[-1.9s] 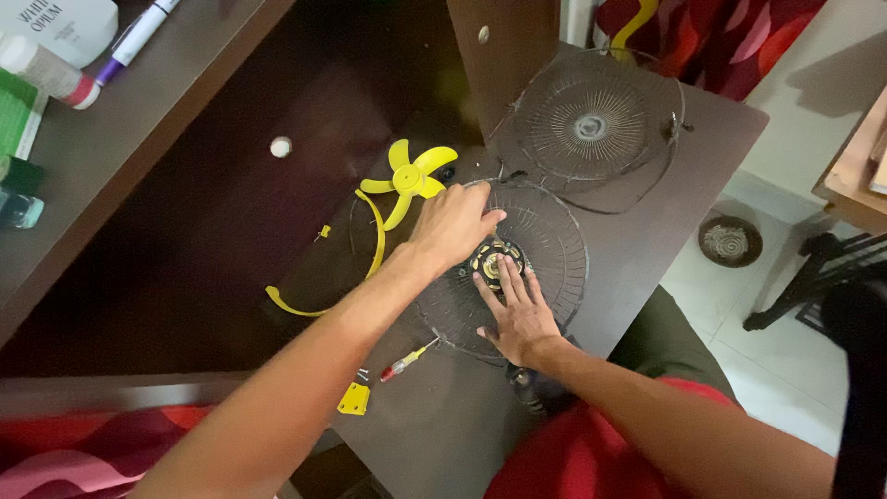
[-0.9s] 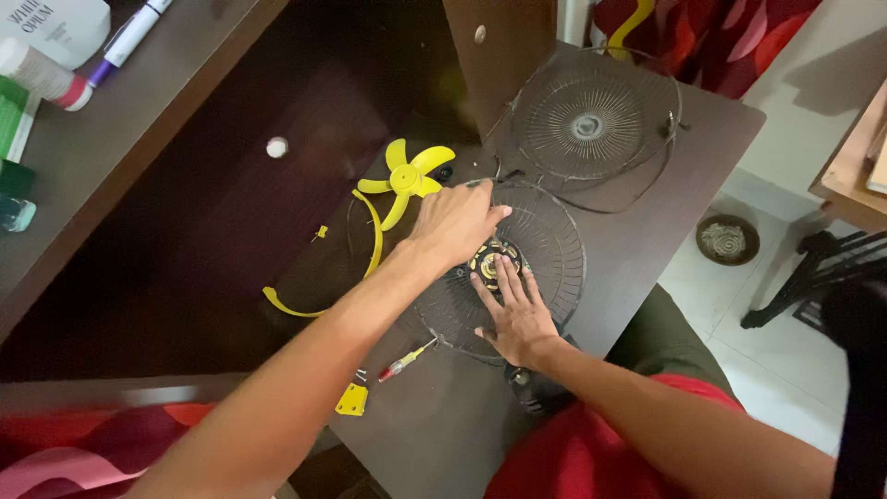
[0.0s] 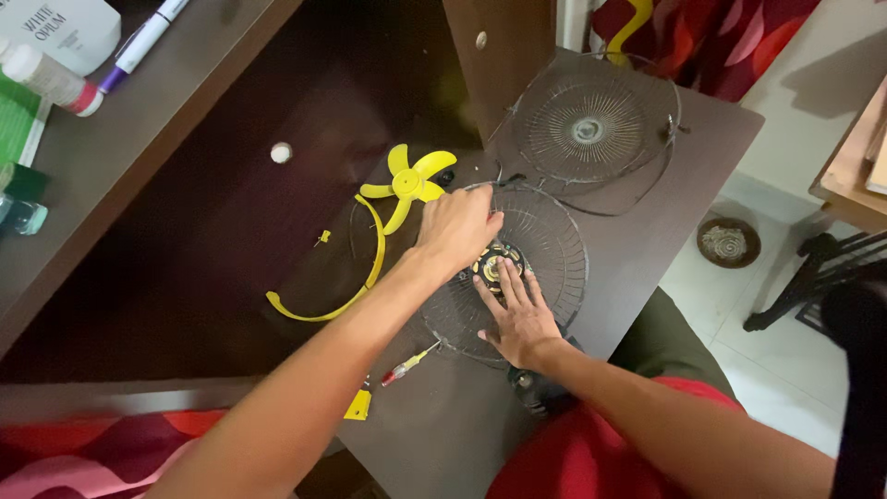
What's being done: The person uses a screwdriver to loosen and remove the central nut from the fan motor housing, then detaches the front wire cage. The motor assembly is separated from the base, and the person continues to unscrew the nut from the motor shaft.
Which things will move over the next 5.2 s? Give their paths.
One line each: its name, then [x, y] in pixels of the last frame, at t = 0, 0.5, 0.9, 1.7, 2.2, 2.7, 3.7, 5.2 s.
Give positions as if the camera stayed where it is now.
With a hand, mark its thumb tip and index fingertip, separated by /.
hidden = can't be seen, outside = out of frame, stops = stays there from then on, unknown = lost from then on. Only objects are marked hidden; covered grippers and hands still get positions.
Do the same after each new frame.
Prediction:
left hand: [501, 216]/[483, 206] [494, 230]/[498, 213] [503, 222]/[481, 210] [503, 211]/[480, 204] [496, 207]/[475, 198] [491, 218]/[489, 198] [492, 223]/[479, 202] [489, 231]/[475, 197]

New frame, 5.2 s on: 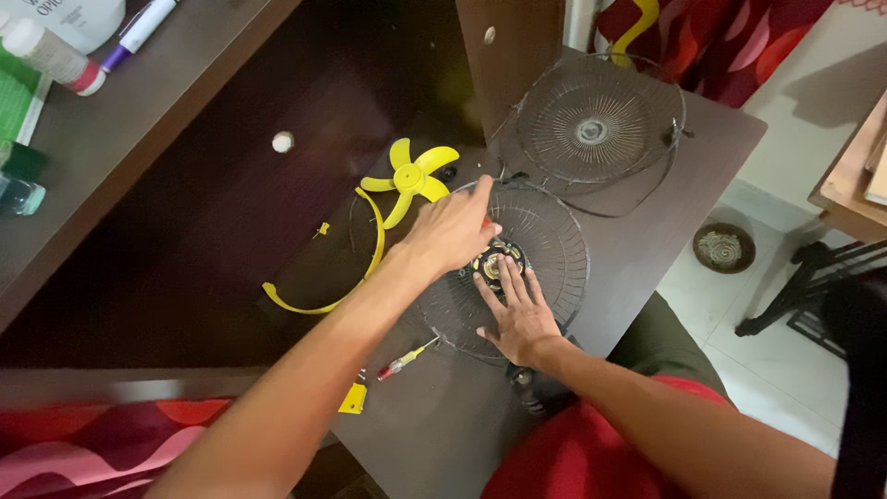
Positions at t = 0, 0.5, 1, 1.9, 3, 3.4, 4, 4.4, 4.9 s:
left hand: [493, 229]/[479, 194] [495, 226]/[489, 204] [492, 222]/[483, 185] [488, 219]/[480, 200] [491, 237]/[494, 216] [508, 231]/[490, 220] [493, 237]/[486, 214] [494, 238]/[472, 231] [481, 237]/[488, 214]

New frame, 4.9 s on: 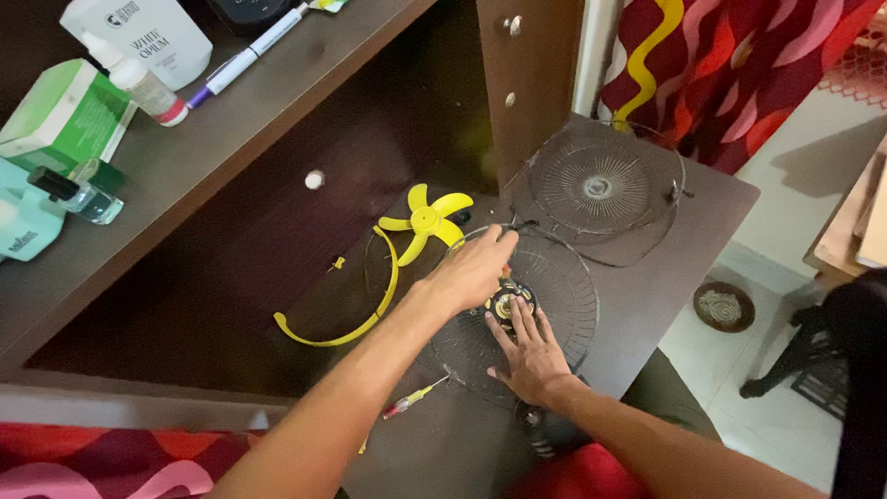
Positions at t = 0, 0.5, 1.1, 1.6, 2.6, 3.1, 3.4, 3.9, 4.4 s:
left hand: [497, 273]/[504, 251] [507, 263]/[503, 254] [513, 251]/[498, 231] [505, 260]/[498, 245] [506, 260]/[498, 241] [505, 258]/[496, 236] [507, 256]/[496, 241] [524, 251]/[500, 239] [516, 251]/[505, 243]

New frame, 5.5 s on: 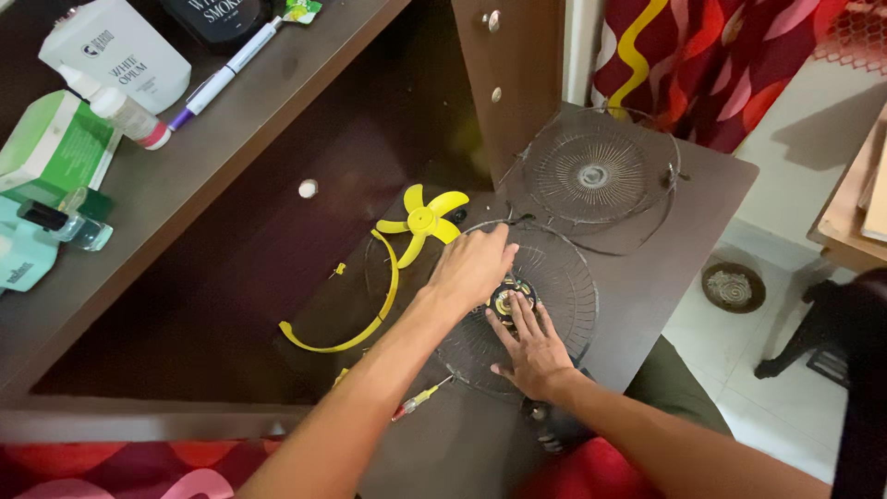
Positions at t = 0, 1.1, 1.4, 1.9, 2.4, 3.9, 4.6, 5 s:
red-handled screwdriver: hidden [495, 272] [484, 277] [450, 258] [495, 284] [498, 291] stops
left hand: [515, 246]/[498, 244] [501, 261]/[478, 274] [498, 280]/[476, 265] [439, 233]/[436, 239] [512, 290]/[498, 278] [511, 287]/[506, 283] stops
right hand: [493, 369]/[489, 310] [494, 368]/[491, 309] [495, 370]/[490, 310] [492, 367]/[488, 310] [500, 357]/[496, 303] [518, 288]/[522, 276] stops

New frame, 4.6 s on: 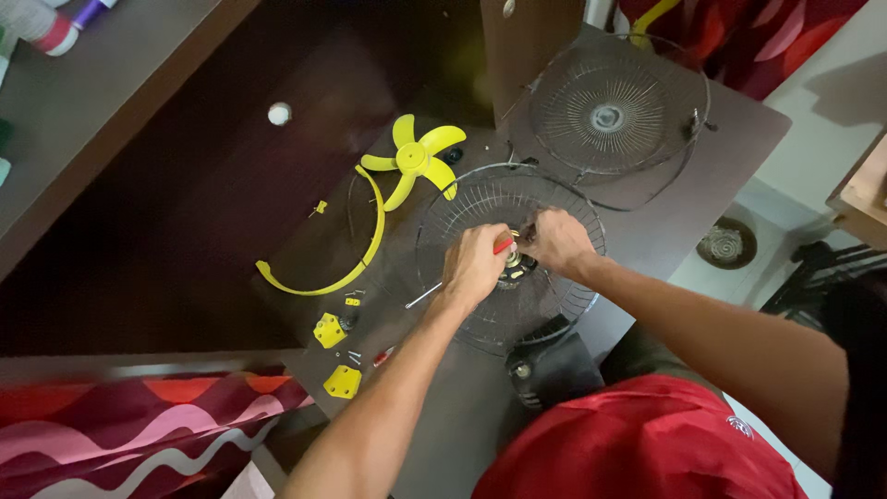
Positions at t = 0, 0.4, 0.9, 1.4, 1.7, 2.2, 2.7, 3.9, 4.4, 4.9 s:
red-handled screwdriver: [498, 248] [499, 249] [498, 248] [492, 247] [490, 245] [483, 246] [479, 247] [411, 334] [406, 276] [425, 222]
wire fan cage with black ring hub: [511, 256] [511, 256] [511, 256] [511, 256] [511, 256] [511, 256] [511, 256] [517, 245] [529, 208] [584, 162]
small metal screw: hidden hidden [524, 242] [514, 153] [506, 119] [479, 138] [485, 135] hidden hidden hidden
left hand: [514, 245]/[509, 237] [513, 247]/[509, 240] [511, 246]/[508, 239] [508, 242]/[502, 234] [503, 238]/[499, 232] [493, 241]/[491, 233] [492, 239]/[489, 233] [441, 288]/[437, 306] [434, 262]/[423, 277] [451, 202]/[444, 197]
right hand: [516, 249]/[531, 238] [520, 252]/[531, 233] [526, 249]/[527, 236] [522, 155]/[522, 148] [518, 126]/[511, 119] [489, 143]/[486, 138] [498, 133]/[494, 126] [594, 240]/[590, 231] [627, 217]/[615, 203] [721, 170]/[724, 76]

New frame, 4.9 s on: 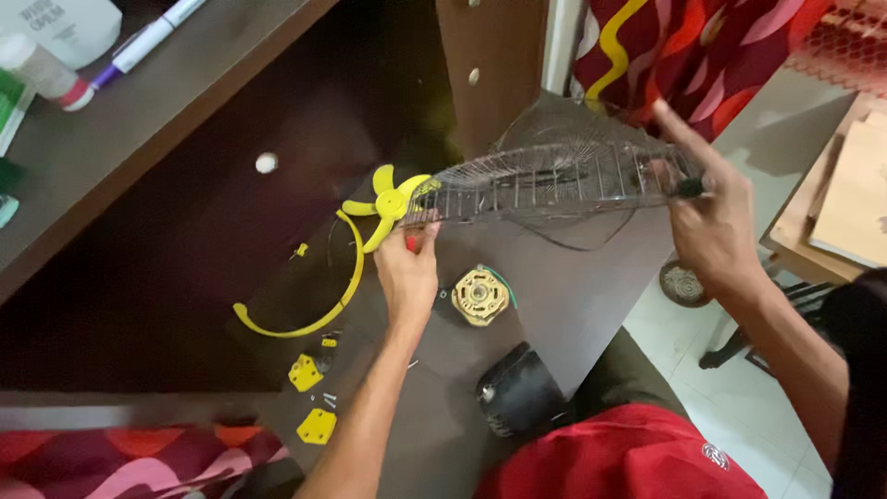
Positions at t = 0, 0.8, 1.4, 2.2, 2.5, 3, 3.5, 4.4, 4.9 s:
red-handled screwdriver: [412, 244] [422, 260] [427, 252] [402, 298] [386, 298] [386, 305] [415, 299] stops
wire fan cage with black ring hub: [552, 183] [567, 237] [584, 215] [577, 152] [564, 145] stops
brass-colored fan motor: [480, 295] [480, 295] [480, 295] [480, 295] [480, 295] [481, 281] [483, 275] [495, 283] [490, 278]
left hand: [435, 224]/[428, 221] [429, 253]/[429, 215] [452, 238]/[445, 234] [424, 280]/[420, 281] [404, 273]/[401, 279] [407, 281]/[406, 309] [422, 301]/[416, 291] stops
right hand: [667, 184]/[657, 107] [652, 221]/[645, 217] [648, 246]/[630, 281] [606, 170]/[596, 210] [561, 240]/[564, 259] [472, 311]/[514, 264] [468, 303]/[501, 259] [507, 307]/[478, 257] [467, 302]/[513, 267]

